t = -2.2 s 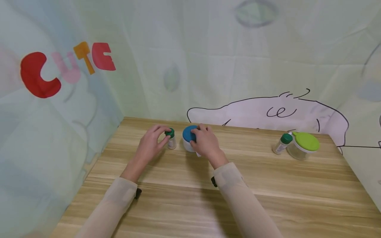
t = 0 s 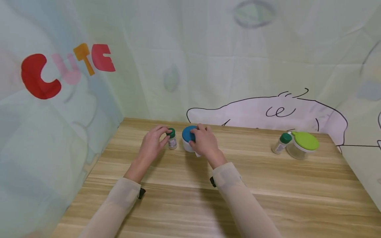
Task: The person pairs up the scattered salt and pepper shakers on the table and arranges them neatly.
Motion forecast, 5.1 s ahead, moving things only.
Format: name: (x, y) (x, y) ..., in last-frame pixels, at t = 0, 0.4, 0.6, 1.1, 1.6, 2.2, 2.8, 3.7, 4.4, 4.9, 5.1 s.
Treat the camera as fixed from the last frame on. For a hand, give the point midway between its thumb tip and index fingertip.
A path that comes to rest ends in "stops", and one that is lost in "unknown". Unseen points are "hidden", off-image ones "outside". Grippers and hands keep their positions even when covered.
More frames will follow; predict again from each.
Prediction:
left hand: (164, 135) (164, 135) (164, 135) (164, 135) (164, 135) (164, 136) (164, 135) (171, 130) (181, 134) (186, 137) (188, 139)
right hand: (182, 136) (182, 136) (181, 137) (177, 137) (176, 138) (176, 138) (176, 139) (190, 135) (215, 135) (244, 136) (256, 138)

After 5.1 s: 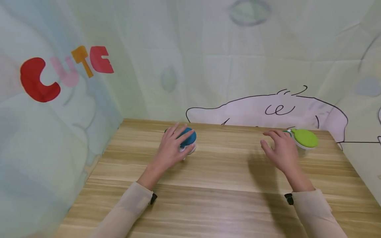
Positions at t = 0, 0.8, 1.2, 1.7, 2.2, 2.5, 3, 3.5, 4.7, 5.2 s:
left hand: (187, 138) (196, 142) (214, 143) (226, 147) (237, 148) (244, 146) (258, 146) (269, 146) (278, 138) (278, 138)
right hand: (254, 137) (287, 132) (293, 132) (292, 133) (291, 135) stops

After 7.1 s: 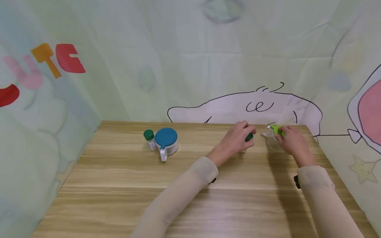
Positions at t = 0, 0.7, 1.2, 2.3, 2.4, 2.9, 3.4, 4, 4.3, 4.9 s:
small shaker with green cap: (246, 141) (232, 144) (222, 144) (218, 142) stops
clear jar with lime-green lid: (279, 138) (278, 137) (278, 137) (277, 137) (277, 137) (278, 137) (277, 137) (278, 137) (277, 138) (265, 139)
left hand: (245, 136) (231, 139) (221, 138) (214, 138) stops
right hand: (269, 132) (269, 132) (270, 132) (270, 132) (269, 132) (269, 133) (271, 131) (275, 129) (274, 130) (258, 129)

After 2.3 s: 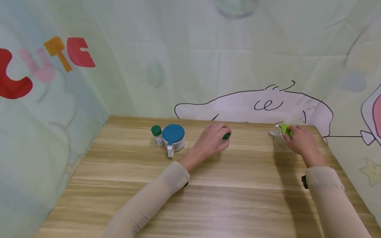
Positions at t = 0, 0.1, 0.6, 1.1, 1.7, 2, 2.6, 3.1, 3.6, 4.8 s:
clear jar with lime-green lid: (286, 137) (286, 137) (286, 136) (285, 137) (286, 137) (285, 138) (273, 138) (258, 140) (247, 141) (239, 141)
right hand: (278, 131) (278, 131) (277, 132) (279, 131) (283, 129) (282, 129) (267, 128) (250, 131) (240, 131) (229, 133)

